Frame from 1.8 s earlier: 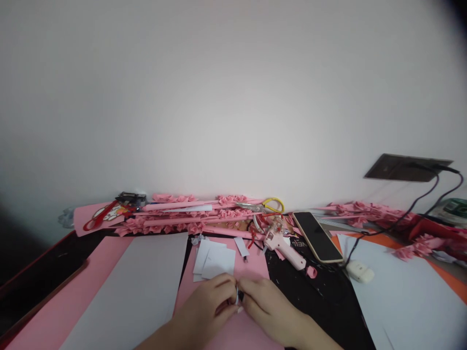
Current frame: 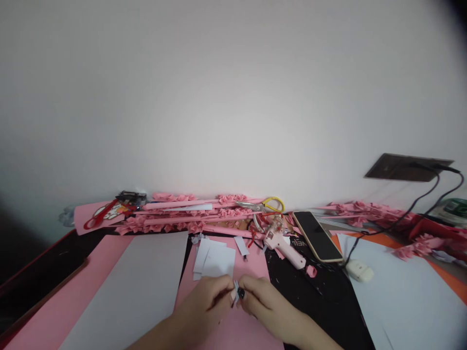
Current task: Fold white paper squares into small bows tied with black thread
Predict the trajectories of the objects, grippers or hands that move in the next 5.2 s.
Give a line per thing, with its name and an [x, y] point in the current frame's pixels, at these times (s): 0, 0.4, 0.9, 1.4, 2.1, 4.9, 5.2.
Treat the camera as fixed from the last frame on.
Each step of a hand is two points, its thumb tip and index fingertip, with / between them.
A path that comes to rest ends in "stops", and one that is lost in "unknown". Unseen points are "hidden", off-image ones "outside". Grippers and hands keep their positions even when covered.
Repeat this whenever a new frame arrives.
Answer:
small folded white paper piece: [236, 293] [235, 294] [235, 296] [235, 294] [238, 297] [244, 286] [243, 285]
left hand: [234, 294]/[231, 309] [231, 298]/[228, 312] [227, 305]/[226, 313] [234, 295]/[229, 307] [236, 303]/[236, 313] unknown
right hand: [245, 294]/[246, 309] [243, 296]/[243, 313] [247, 302]/[248, 313] [242, 297]/[243, 308] [234, 296]/[246, 307] [242, 284]/[249, 298] [242, 281]/[249, 295]

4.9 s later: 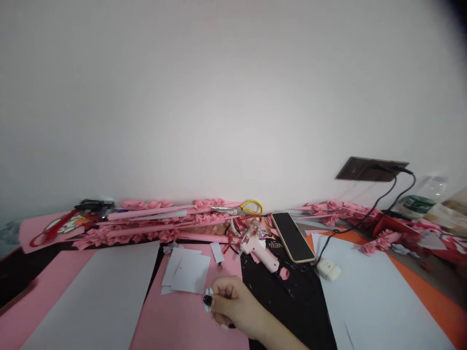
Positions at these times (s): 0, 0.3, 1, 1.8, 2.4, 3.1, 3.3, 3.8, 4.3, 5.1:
small folded white paper piece: [209, 299] [208, 299] [210, 293] [200, 315] [199, 311] [199, 323] [200, 327] [201, 324] [203, 325] [200, 309]
right hand: [205, 298]/[214, 311] [205, 296]/[214, 308] [209, 291]/[220, 305] [196, 320]/[207, 333] [198, 314]/[204, 323] [199, 308]/[204, 330] [193, 313]/[204, 332] [195, 306]/[209, 333] [196, 304]/[206, 329] [203, 303]/[197, 295]

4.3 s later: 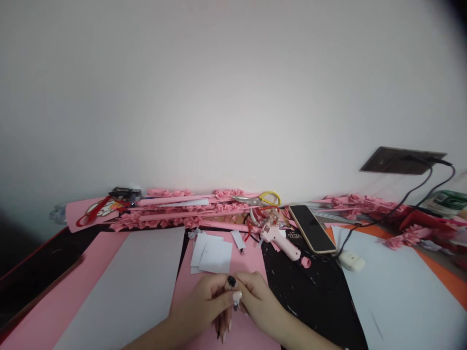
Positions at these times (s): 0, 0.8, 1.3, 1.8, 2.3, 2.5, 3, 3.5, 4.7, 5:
small folded white paper piece: [236, 299] [232, 286] [232, 284] [233, 292] [235, 290] [235, 289] [234, 284] [233, 288] [233, 284] [231, 288]
left hand: [240, 292]/[236, 304] [233, 280]/[227, 299] [233, 279]/[227, 296] [235, 286]/[226, 303] [235, 285]/[229, 302] [235, 281]/[230, 300] [235, 278]/[231, 303] [235, 284]/[226, 300] [232, 277]/[227, 292] [233, 280]/[227, 292]
right hand: [230, 281]/[239, 304] [235, 280]/[228, 273] [238, 279]/[230, 280] [234, 281]/[243, 300] [235, 280]/[243, 300] [236, 278]/[240, 298] [239, 282]/[241, 298] [240, 284]/[245, 301] [239, 282]/[243, 295] [238, 287]/[241, 300]

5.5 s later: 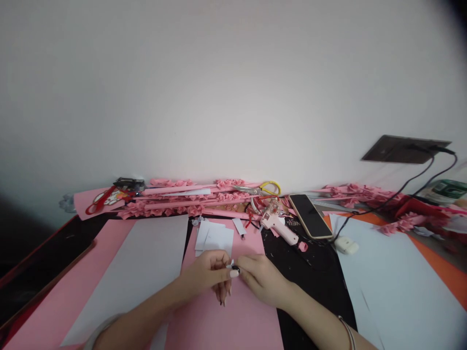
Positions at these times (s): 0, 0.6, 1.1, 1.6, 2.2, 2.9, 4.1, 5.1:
small folded white paper piece: [231, 266] [231, 260] [234, 260] [233, 260] [231, 261] [232, 262] [228, 258] [230, 257]
left hand: [238, 273]/[228, 273] [226, 261]/[226, 273] [226, 262]/[229, 274] [234, 266]/[228, 265] [229, 267]/[231, 260] [229, 264]/[239, 260] [230, 264]/[231, 255] [230, 260]/[234, 256]
right hand: [240, 269]/[244, 281] [239, 255]/[242, 277] [236, 260]/[239, 268] [239, 266]/[242, 274] [241, 267]/[241, 277] [240, 262]/[239, 264] unknown

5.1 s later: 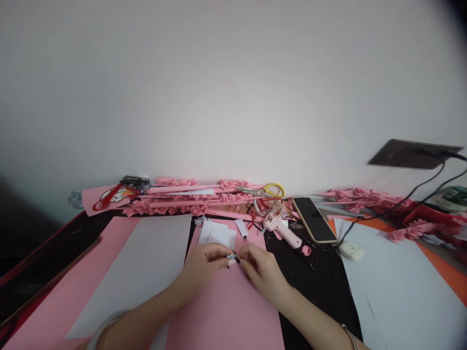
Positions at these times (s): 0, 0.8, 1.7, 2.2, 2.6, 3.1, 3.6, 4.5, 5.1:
small folded white paper piece: [232, 258] [233, 258] [231, 258] [232, 256] [226, 247] stops
pink hot glue gun: [280, 227] [280, 227] [280, 227] [280, 227] [280, 227] [279, 221] [289, 212] [257, 245] [255, 246]
left hand: [232, 261]/[237, 257] [237, 265]/[236, 260] [234, 263]/[232, 258] [235, 263]/[233, 255] [229, 253]/[226, 246] stops
right hand: [245, 260]/[239, 262] [242, 261]/[242, 264] [245, 262]/[238, 262] [245, 261]/[237, 262] [267, 236]/[264, 228] [280, 230]/[285, 217] [287, 221]/[290, 210] [254, 257]/[252, 253] [252, 257]/[245, 246]

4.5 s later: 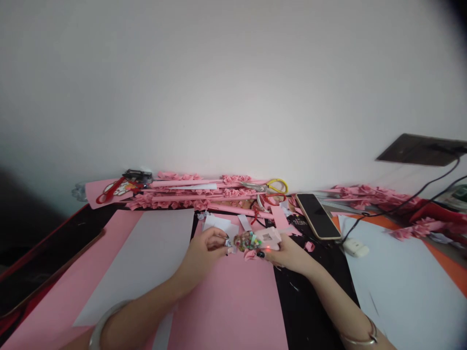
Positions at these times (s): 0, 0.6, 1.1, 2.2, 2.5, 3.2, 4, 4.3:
small folded white paper piece: [229, 244] [228, 244] [228, 244] [229, 245] [230, 244] [229, 241] [235, 254] [236, 259]
pink hot glue gun: [260, 240] [259, 242] [259, 241] [260, 239] [262, 236] [280, 216] [283, 221] [283, 221]
left hand: [230, 249]/[227, 240] [229, 248]/[226, 241] [229, 248]/[226, 241] [230, 248]/[225, 238] [230, 247]/[225, 237] [232, 247]/[224, 239] [237, 262]/[228, 250] [237, 265]/[229, 253]
right hand: [257, 252]/[255, 248] [255, 252]/[248, 242] [255, 252]/[249, 245] [258, 249]/[263, 251] [259, 247]/[266, 251] [283, 226]/[287, 210] [254, 259]/[245, 247] [251, 264]/[241, 256]

